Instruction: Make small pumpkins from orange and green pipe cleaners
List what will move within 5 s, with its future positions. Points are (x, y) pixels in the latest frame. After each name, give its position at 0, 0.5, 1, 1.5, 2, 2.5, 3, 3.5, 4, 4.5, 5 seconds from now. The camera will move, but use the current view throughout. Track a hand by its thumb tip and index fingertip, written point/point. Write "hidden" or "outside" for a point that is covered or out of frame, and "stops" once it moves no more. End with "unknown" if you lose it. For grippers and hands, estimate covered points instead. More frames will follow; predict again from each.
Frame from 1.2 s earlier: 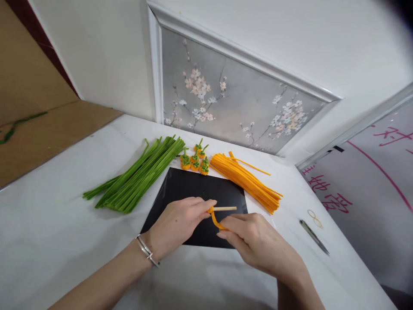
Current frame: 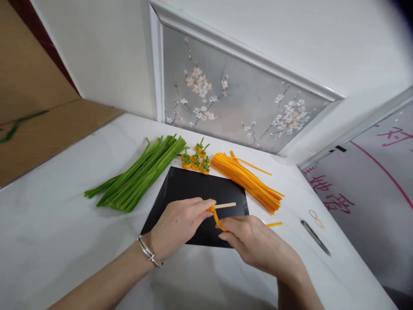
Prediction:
orange pipe cleaner: (215, 214) (217, 214) (219, 218) (211, 213) (208, 212) (207, 199) (210, 212) (213, 215) (211, 209) (201, 199) (213, 211)
thin wooden stick: (212, 208) (213, 214) (218, 220) (211, 213) (210, 210) (205, 196) (209, 208) (213, 216) (210, 209) (197, 194) (207, 210)
left hand: (209, 210)/(217, 207) (212, 215)/(216, 212) (213, 219)/(220, 220) (211, 216)/(222, 214) (211, 214)/(210, 221) (205, 199)/(212, 201) (202, 208)/(208, 209) (212, 217)/(215, 209) (209, 208)/(215, 204) (197, 196)/(200, 194) (208, 210)/(211, 208)
right hand: (225, 232)/(227, 241) (228, 209)/(222, 205) (225, 210)/(222, 215) (226, 209)/(226, 216) (216, 217)/(219, 206) (219, 219)/(220, 227) (218, 212)/(217, 215) (222, 204)/(217, 208) (216, 218)/(215, 226) (217, 226)/(217, 233) (230, 198)/(226, 199)

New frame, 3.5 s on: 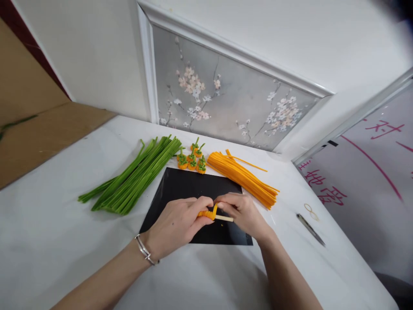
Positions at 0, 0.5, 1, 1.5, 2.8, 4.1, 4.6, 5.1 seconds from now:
orange pipe cleaner: (210, 214) (208, 208) (198, 199) (210, 210) (203, 209) (211, 211) (210, 212) (208, 207)
thin wooden stick: (210, 215) (206, 208) (194, 194) (204, 209) (200, 209) (195, 210) (198, 211) (191, 206)
left hand: (209, 216)/(211, 208) (205, 208)/(212, 204) (194, 196)/(196, 194) (205, 209)/(208, 207) (202, 212)/(211, 214) (206, 210)/(209, 214) (205, 211)/(216, 205) (201, 206)/(211, 202)
right hand: (219, 203)/(213, 207) (213, 217)/(212, 225) (214, 225)/(214, 231) (226, 197)/(222, 197) (216, 207)/(214, 206) (220, 201)/(217, 201) (221, 208)/(218, 220) (215, 221)/(220, 232)

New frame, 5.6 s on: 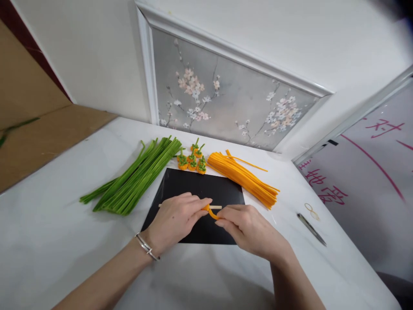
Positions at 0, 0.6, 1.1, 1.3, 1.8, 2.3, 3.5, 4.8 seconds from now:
orange pipe cleaner: (209, 209) (213, 217) (209, 208) (210, 209) (208, 206) (209, 211) (207, 210) (210, 218)
thin wooden stick: (192, 207) (198, 214) (198, 210) (197, 210) (188, 206) (189, 209) (201, 212) (197, 218)
left hand: (204, 208)/(212, 202) (216, 221)/(210, 224) (209, 210)/(215, 203) (207, 212)/(215, 203) (206, 205)/(211, 201) (208, 211)/(211, 207) (212, 214)/(221, 208) (212, 218)/(214, 216)
right hand: (219, 221)/(219, 229) (218, 203)/(221, 206) (216, 218)/(223, 229) (216, 218)/(221, 230) (219, 223)/(219, 231) (219, 210)/(222, 217) (217, 196)/(228, 215) (218, 203)/(231, 217)

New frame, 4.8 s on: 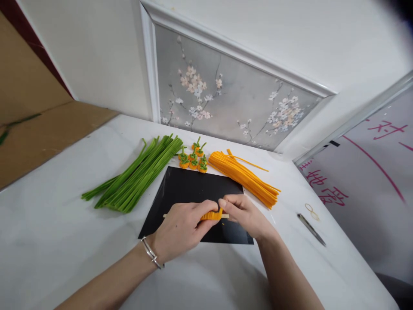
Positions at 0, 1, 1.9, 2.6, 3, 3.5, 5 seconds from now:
orange pipe cleaner: (212, 216) (205, 207) (200, 210) (204, 206) (212, 204) (208, 207) (212, 201)
thin wooden stick: (198, 216) (199, 209) (199, 211) (199, 208) (200, 207) (194, 207) (207, 205)
left hand: (213, 217)/(215, 215) (212, 212)/(209, 221) (211, 195)/(208, 215) (212, 209)/(219, 207) (214, 208)/(221, 210) (208, 206)/(216, 205) (216, 204)/(222, 202)
right hand: (219, 201)/(232, 216) (217, 202)/(216, 206) (218, 208)/(209, 203) (215, 205)/(216, 197) (216, 205)/(217, 206) (216, 206)/(218, 207) (223, 201)/(223, 192)

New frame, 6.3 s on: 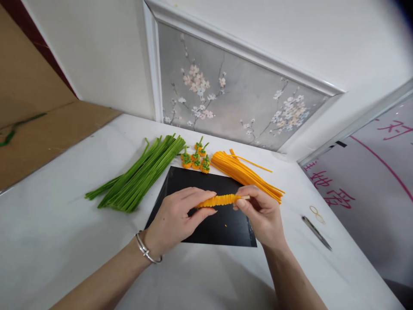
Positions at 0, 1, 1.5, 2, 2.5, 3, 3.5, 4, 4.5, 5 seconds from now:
orange pipe cleaner: (217, 201) (209, 208) (212, 205) (214, 208) (213, 208) (211, 208) (212, 210) (215, 209) (215, 204) (213, 205)
thin wooden stick: (217, 201) (209, 208) (212, 205) (214, 208) (213, 208) (211, 208) (212, 210) (214, 209) (212, 204) (207, 206)
left hand: (211, 207)/(216, 194) (208, 210)/(211, 209) (210, 209)/(215, 197) (210, 209)/(213, 205) (212, 211)/(214, 200) (212, 216)/(213, 202) (210, 212)/(215, 209) (209, 208)/(215, 205) (205, 203)/(211, 200) (208, 208)/(212, 205)
right hand: (238, 201)/(237, 199) (226, 212)/(216, 202) (229, 206)/(220, 203) (225, 209)/(220, 206) (222, 211)/(218, 208) (223, 209)/(217, 207) (222, 211)/(217, 208) (223, 210)/(218, 207) (228, 204)/(228, 216) (232, 202)/(226, 209)

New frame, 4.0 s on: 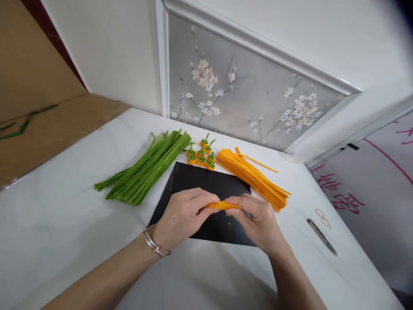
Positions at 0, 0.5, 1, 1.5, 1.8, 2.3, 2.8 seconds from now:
orange pipe cleaner: (221, 206) (220, 201) (218, 202) (213, 207) (211, 208) (208, 206) (199, 197)
thin wooden stick: (219, 206) (218, 200) (212, 202) (196, 209) (196, 207) (193, 209) (217, 196)
left hand: (214, 204)/(220, 202) (211, 199)/(217, 197) (213, 204)/(217, 201) (221, 210)/(219, 209) (212, 208)/(211, 214) (215, 209)/(215, 207) (207, 200)/(205, 204)
right hand: (228, 207)/(223, 204) (234, 201)/(233, 214) (237, 199)/(231, 206) (221, 203)/(227, 220) (222, 205)/(220, 213) (218, 203)/(217, 212) (234, 194)/(232, 200)

